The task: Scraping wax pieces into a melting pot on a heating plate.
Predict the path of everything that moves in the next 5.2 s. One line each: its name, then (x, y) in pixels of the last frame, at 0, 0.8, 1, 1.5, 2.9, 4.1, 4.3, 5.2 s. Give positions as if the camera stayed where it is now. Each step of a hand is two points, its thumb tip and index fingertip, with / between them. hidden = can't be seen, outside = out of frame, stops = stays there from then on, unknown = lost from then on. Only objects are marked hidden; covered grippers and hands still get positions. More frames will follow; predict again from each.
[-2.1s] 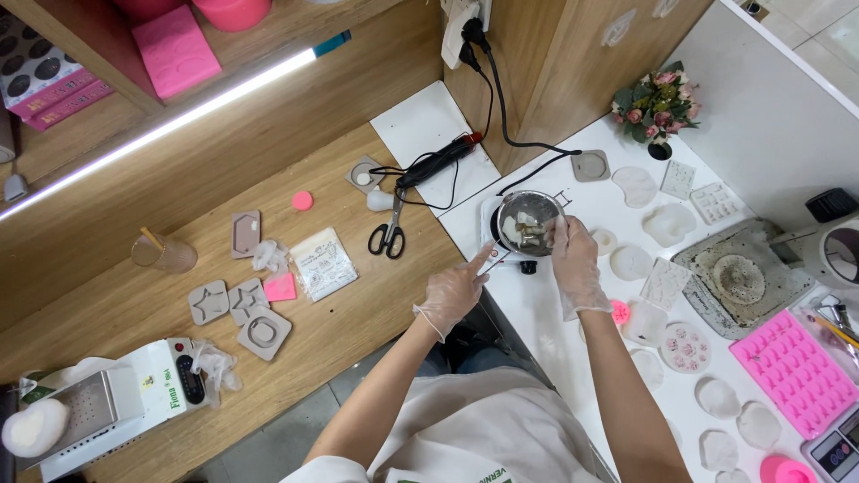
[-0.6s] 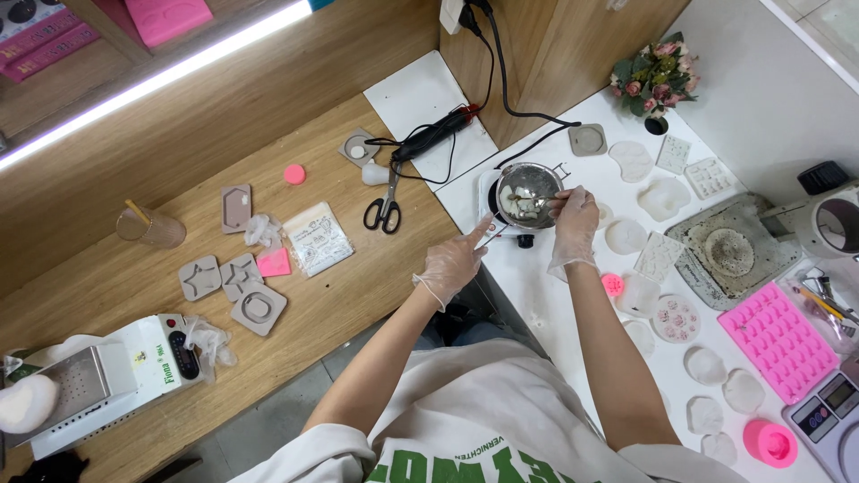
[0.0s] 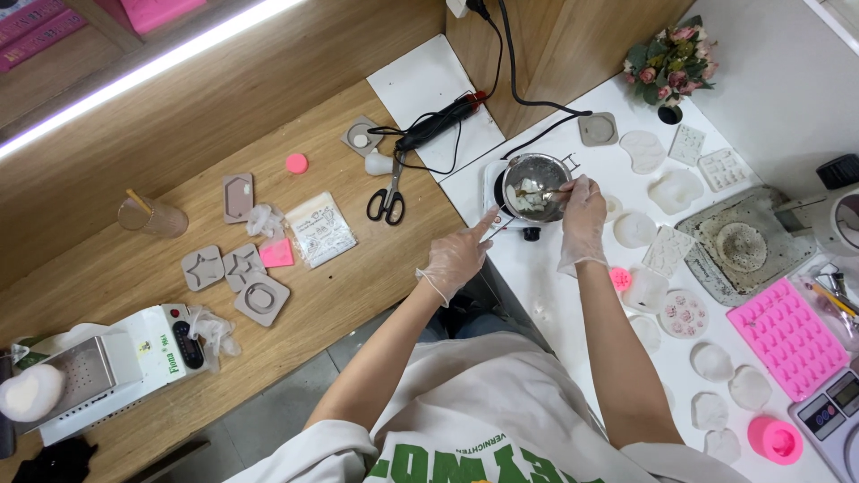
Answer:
right hand: (583, 177)/(564, 187) (550, 190)/(547, 200) (561, 184)/(554, 198) (561, 189)/(555, 204) (551, 193)/(550, 199) (576, 201)/(576, 192) (566, 183)/(563, 176) (571, 176)/(562, 179)

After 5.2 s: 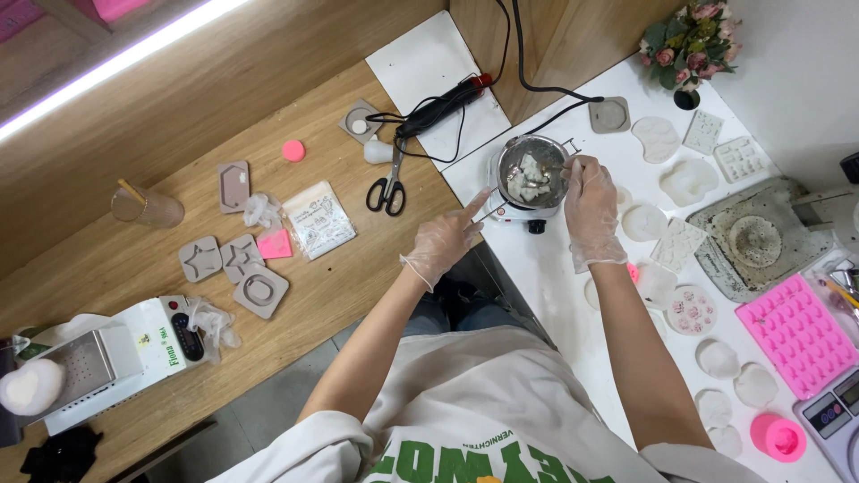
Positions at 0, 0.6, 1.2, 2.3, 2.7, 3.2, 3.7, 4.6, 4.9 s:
right hand: (576, 164)/(566, 167) (560, 165)/(554, 169) (559, 161)/(553, 167) stops

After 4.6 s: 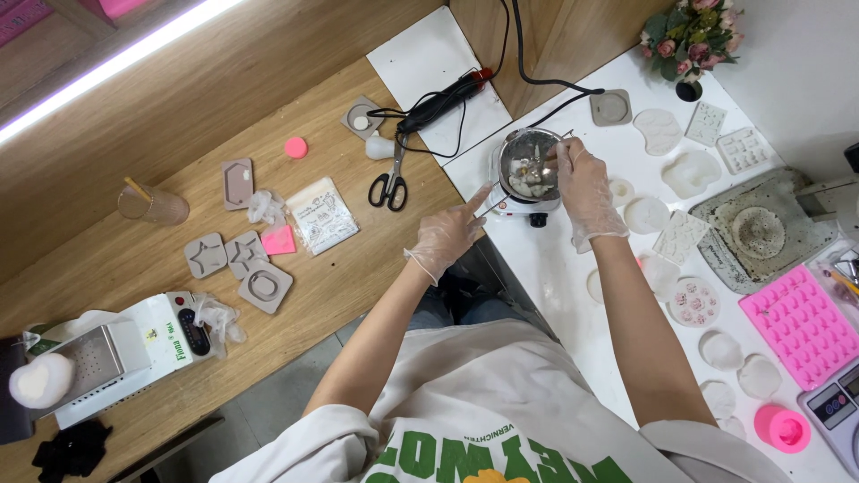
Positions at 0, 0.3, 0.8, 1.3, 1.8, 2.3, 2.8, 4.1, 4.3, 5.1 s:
small gold metal spoon: (549, 157) (548, 160) (554, 165) (552, 161) (558, 169) (548, 171) (560, 174) (545, 175) (539, 175) (548, 160)
right hand: (562, 151)/(554, 156) (562, 148)/(552, 157) (570, 150)/(561, 158) (569, 154)/(560, 153) (571, 161)/(564, 165) (563, 175)/(555, 173) (571, 173)/(564, 169) (559, 176)/(551, 177) (552, 173)/(545, 175) (555, 157)/(551, 157)

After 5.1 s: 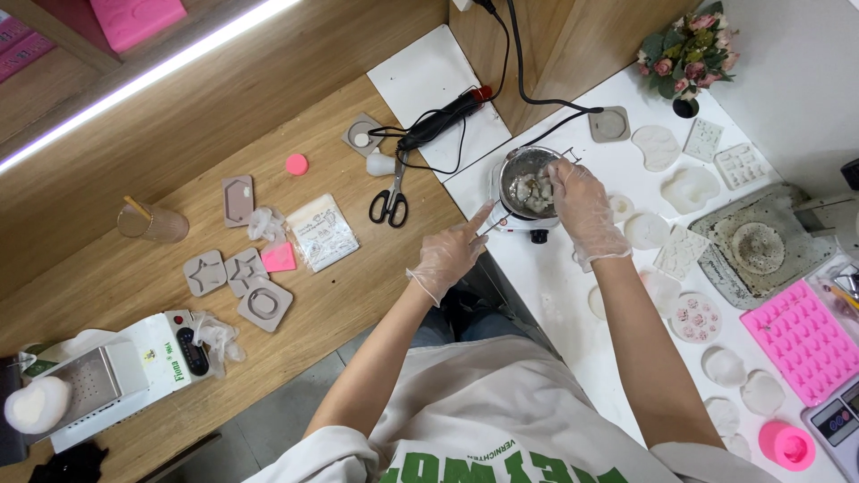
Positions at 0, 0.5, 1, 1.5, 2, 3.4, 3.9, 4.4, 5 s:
small gold metal spoon: (546, 180) (545, 185) (545, 184) (546, 182) (546, 183) (559, 207) (568, 208) stops
left hand: (484, 242)/(489, 206) (484, 242)/(490, 205) (484, 242)/(489, 207) (484, 242)/(490, 207) (484, 242)/(491, 206) (484, 241)/(490, 205) (485, 241)/(491, 206) (500, 232)/(504, 198) (506, 227)/(504, 200)
right hand: (553, 177)/(549, 177) (553, 179)/(550, 178) (550, 178)/(551, 181) (552, 176)/(551, 178) (554, 172)/(550, 175) (585, 219)/(585, 214) (594, 239)/(593, 228) (600, 240)/(595, 223) (586, 246)/(579, 225)

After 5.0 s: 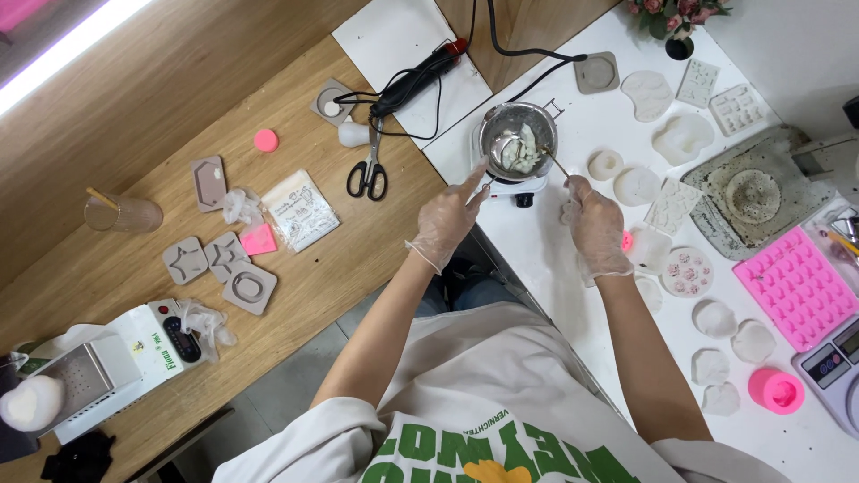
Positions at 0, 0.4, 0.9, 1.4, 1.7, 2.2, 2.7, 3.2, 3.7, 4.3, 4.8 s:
small gold metal spoon: (556, 162) (555, 164) (543, 169) (556, 160) (554, 164) (541, 167) (538, 162) (528, 166) (529, 167) (533, 172) (542, 168)
right hand: (576, 205)/(568, 184) (570, 206)/(565, 186) (557, 207)/(550, 190) (568, 200)/(564, 181) (562, 209)/(558, 189) (549, 208)/(545, 200) (542, 180)/(547, 184) (536, 182)/(539, 189) (536, 183)/(543, 187) (539, 200)/(541, 209) (554, 188)/(535, 199)

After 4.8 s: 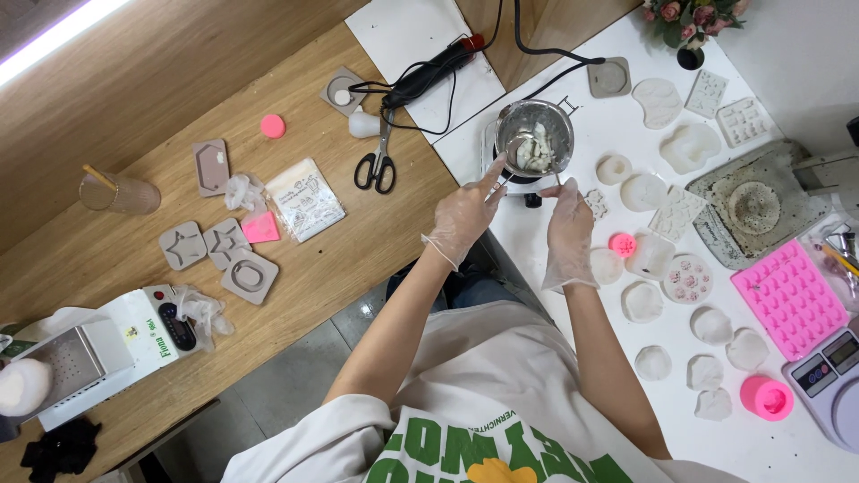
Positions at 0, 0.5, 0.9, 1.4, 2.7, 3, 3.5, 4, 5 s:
small gold metal spoon: (553, 165) (535, 156) (535, 170) (537, 162) (529, 159) (528, 160) (529, 169) (532, 170) (535, 178)
right hand: (564, 185)/(544, 196) (539, 181)/(527, 189) (541, 207)/(528, 211) (551, 180)/(535, 187) (537, 185)/(526, 189) (529, 182)/(521, 190) (529, 199)/(517, 212) (538, 198)/(523, 206) (541, 211)/(526, 219)

